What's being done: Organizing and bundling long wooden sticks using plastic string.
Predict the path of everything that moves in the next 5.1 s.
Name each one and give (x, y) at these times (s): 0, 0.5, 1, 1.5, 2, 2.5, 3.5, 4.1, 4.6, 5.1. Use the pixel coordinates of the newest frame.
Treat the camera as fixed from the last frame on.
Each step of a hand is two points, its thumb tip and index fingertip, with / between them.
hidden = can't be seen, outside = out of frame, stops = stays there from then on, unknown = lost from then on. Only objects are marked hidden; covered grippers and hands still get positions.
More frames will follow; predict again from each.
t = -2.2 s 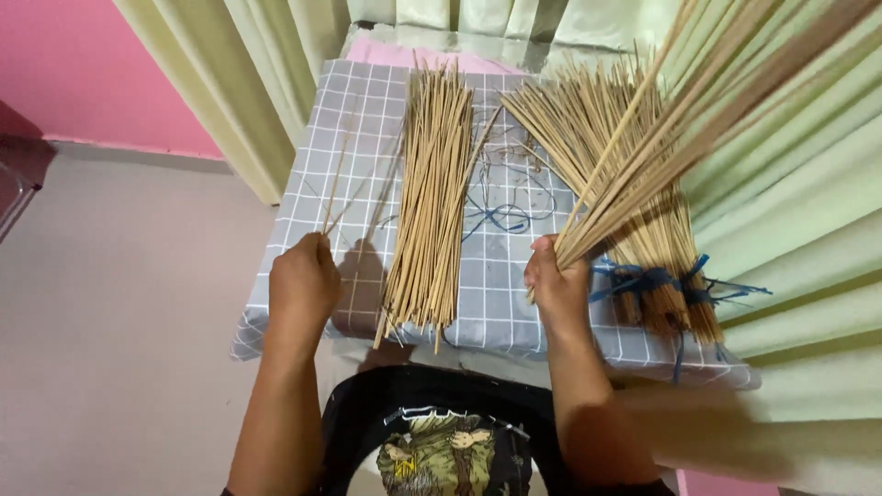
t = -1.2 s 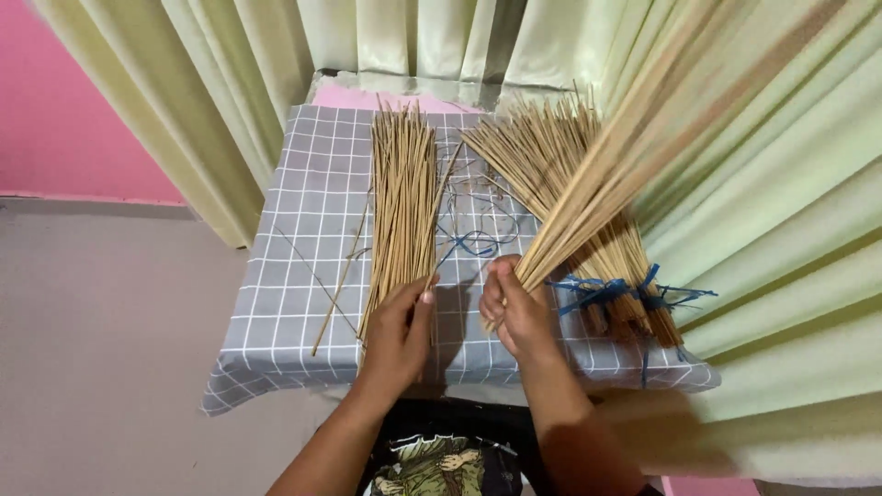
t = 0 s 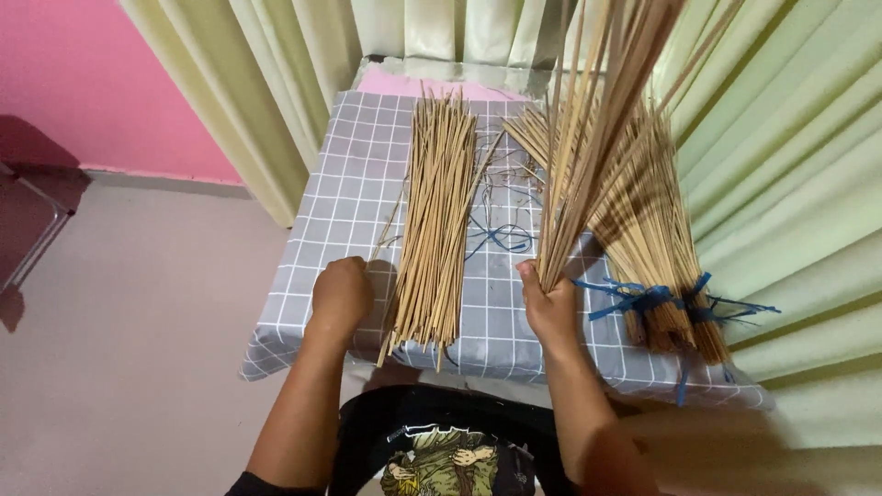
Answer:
bundle of long wooden sticks: (595, 124) (593, 139) (640, 169) (612, 183) (691, 180) (582, 163) (610, 175) (666, 198) (646, 195) (664, 205)
left hand: (359, 282)/(358, 276) (327, 308)/(334, 294) (455, 310)/(471, 292) (462, 255)/(474, 243) (402, 267)/(385, 258) (423, 295)/(413, 285) (425, 269)/(437, 278) (457, 285)/(466, 304) (462, 292)/(464, 318) (467, 297)/(463, 326)
right hand: (526, 263)/(518, 271) (528, 259)/(520, 271) (508, 267)/(497, 256) (509, 285)/(485, 280) (574, 241)/(569, 239) (519, 259)/(517, 269) (511, 260)/(503, 258) (528, 259)/(513, 252) (520, 259)/(505, 283) (532, 262)/(527, 270)

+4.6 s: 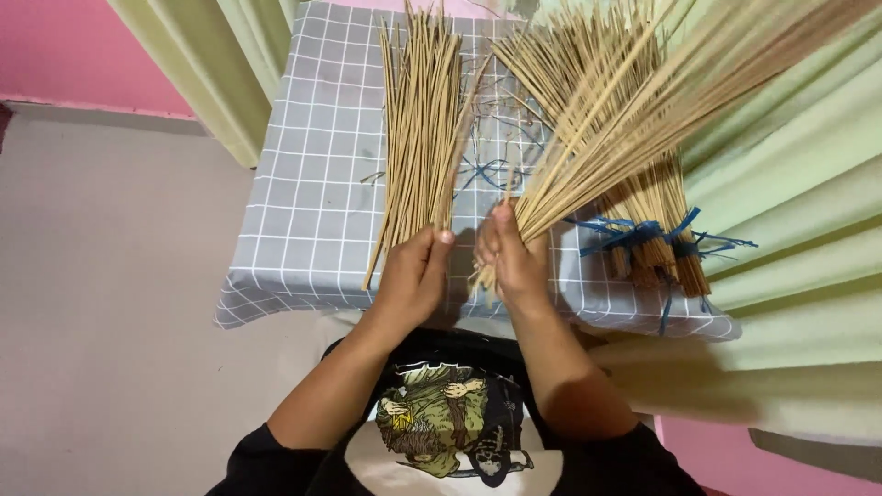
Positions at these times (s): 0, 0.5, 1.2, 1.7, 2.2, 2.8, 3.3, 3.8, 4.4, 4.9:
bundle of long wooden sticks: (648, 124) (665, 135) (660, 131) (656, 76) (550, 40) (465, 56) (363, 45) (253, 33) (388, 76) (516, 91)
left hand: (446, 236)/(449, 263) (452, 241)/(448, 271) (463, 243)/(463, 276) (516, 218)/(486, 132) (580, 156)/(570, 140) (540, 122)/(523, 134) (408, 37)/(405, 106) (283, 3)/(299, 55) (489, 152)/(496, 192) (532, 213)/(494, 222)
right hand: (508, 199)/(492, 225) (521, 202)/(515, 211) (501, 207)/(490, 199) (544, 143)/(536, 165) (464, 215)/(471, 189) (478, 208)/(478, 209) (499, 239)/(481, 233) (743, 294)/(737, 287) (453, 264)/(490, 206) (458, 246)/(459, 218)

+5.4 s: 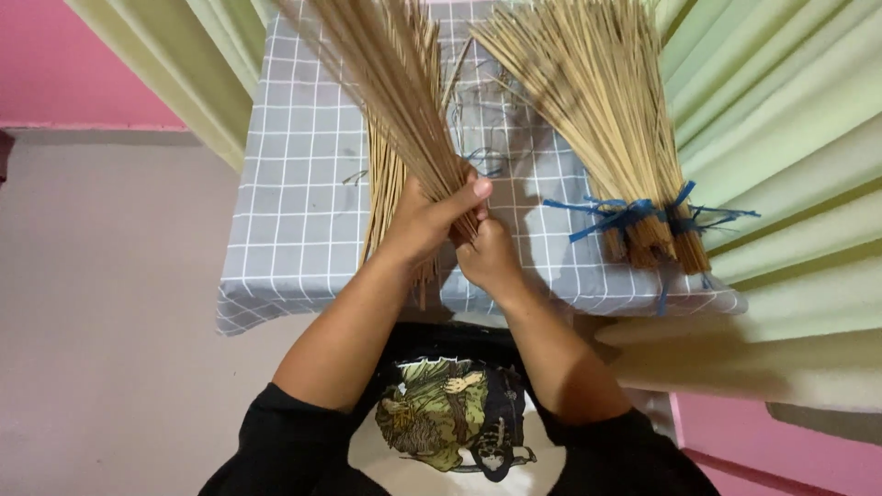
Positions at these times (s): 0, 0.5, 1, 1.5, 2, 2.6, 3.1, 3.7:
bundle of long wooden sticks: (390, 90) (273, 109) (256, 129) (319, 128) (244, 144) (232, 220) (239, 242) (238, 244)
left hand: (490, 184)/(475, 190) (422, 182)/(414, 196) (388, 181)/(392, 205) (420, 207)/(425, 253) (414, 211)/(408, 261) (369, 227)/(373, 265) (379, 229)/(384, 264) (398, 283)/(398, 318)
right hand: (463, 234)/(452, 223) (446, 269)/(455, 266) (447, 259)/(445, 233) (431, 313)/(431, 308) (434, 307)/(434, 291) (425, 302)/(430, 265) (502, 228)/(463, 209) (454, 331)/(429, 342)

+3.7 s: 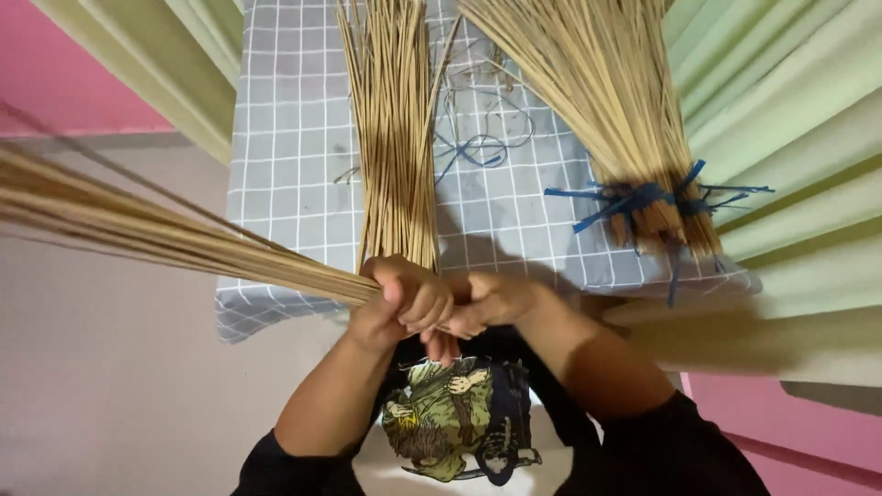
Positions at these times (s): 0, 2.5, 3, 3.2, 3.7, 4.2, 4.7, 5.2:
bundle of long wooden sticks: (220, 251) (224, 150) (212, 144) (215, 152) (285, 193) (314, 204) (309, 209) (317, 220)
blue plastic string: (469, 149) hidden (673, 44) (566, 105) (485, 148) (482, 199) (434, 185) (476, 233)
left hand: (388, 282)/(391, 317) (354, 96)/(340, 103) (347, 83)/(327, 91) (351, 89)/(338, 98) (433, 179)/(416, 169) (438, 191)/(467, 96) (419, 198)/(446, 140) (459, 232)/(482, 210)

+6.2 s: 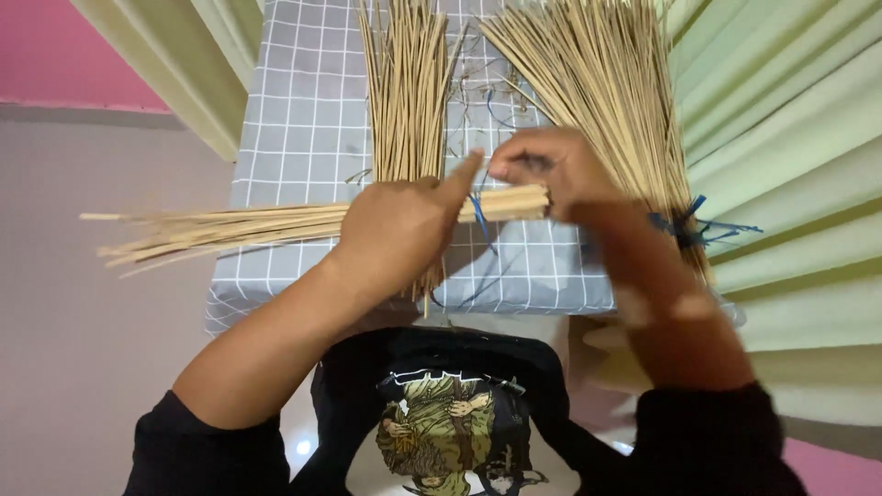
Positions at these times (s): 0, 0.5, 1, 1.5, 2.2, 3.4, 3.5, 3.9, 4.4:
bundle of long wooden sticks: (324, 220) (323, 210) (325, 220) (333, 230) (297, 237) (323, 245) (305, 246) (301, 234) (293, 238)
blue plastic string: (480, 214) (484, 231) (477, 208) (480, 226) (471, 214) (474, 237) (464, 219) (468, 225) (450, 204)
left hand: (437, 205)/(475, 156) (446, 222)/(487, 194) (436, 204)/(487, 136) (481, 243)/(489, 178) (447, 226)/(463, 150) (439, 253)/(443, 220) (419, 236)/(437, 176) (425, 221)/(449, 169) (396, 209)/(422, 138)
right hand: (493, 173)/(492, 175) (510, 203)/(516, 205) (476, 227)/(485, 225) (501, 194)/(499, 192) (505, 245)/(490, 229) (477, 199)/(474, 201) (475, 207)/(462, 200) (499, 248)/(481, 246) (456, 259)/(443, 267)

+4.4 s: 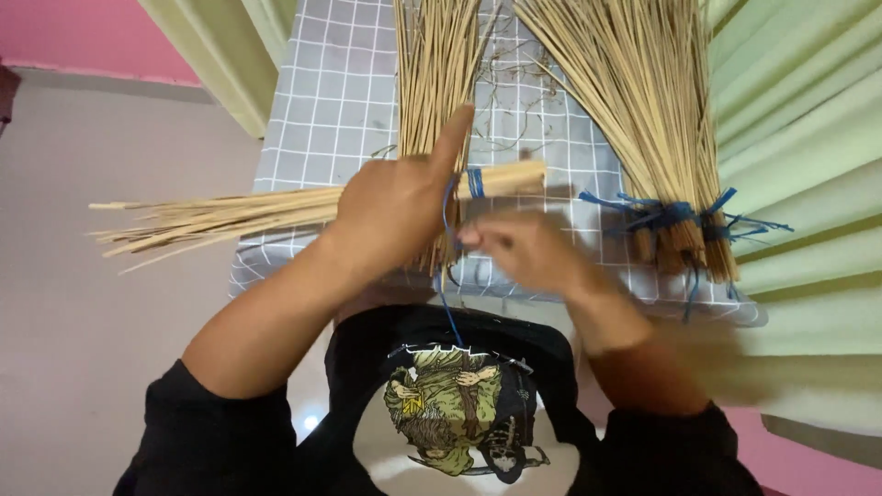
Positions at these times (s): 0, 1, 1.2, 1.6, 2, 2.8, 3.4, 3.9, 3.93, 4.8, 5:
bundle of long wooden sticks: (320, 207) (312, 195) (325, 213) (291, 205) (347, 216) (347, 215) (307, 212) (351, 246) (351, 247) (276, 240) (272, 252)
blue plastic string: (475, 183) (495, 226) (492, 214) (486, 218) (495, 224) (477, 175) (464, 162) (488, 255) (488, 259) (472, 238) (472, 240)
left hand: (422, 184)/(453, 113) (450, 211)/(483, 174) (443, 207)/(472, 155) (442, 212)/(465, 188) (460, 225)/(514, 160) (478, 195)/(493, 138) (437, 174)/(470, 107) (474, 268)/(521, 210) (472, 268)/(523, 217) (429, 241)/(472, 214) (435, 249)/(469, 222)
right hand: (477, 240)/(464, 247) (535, 203)/(523, 203) (500, 213)/(492, 202) (503, 233)/(496, 231) (499, 221)/(499, 223) (535, 216)/(521, 209) (479, 212)/(469, 220) (505, 254)/(491, 224) (502, 250)/(484, 216) (507, 244)/(495, 224) (474, 251)/(488, 210)

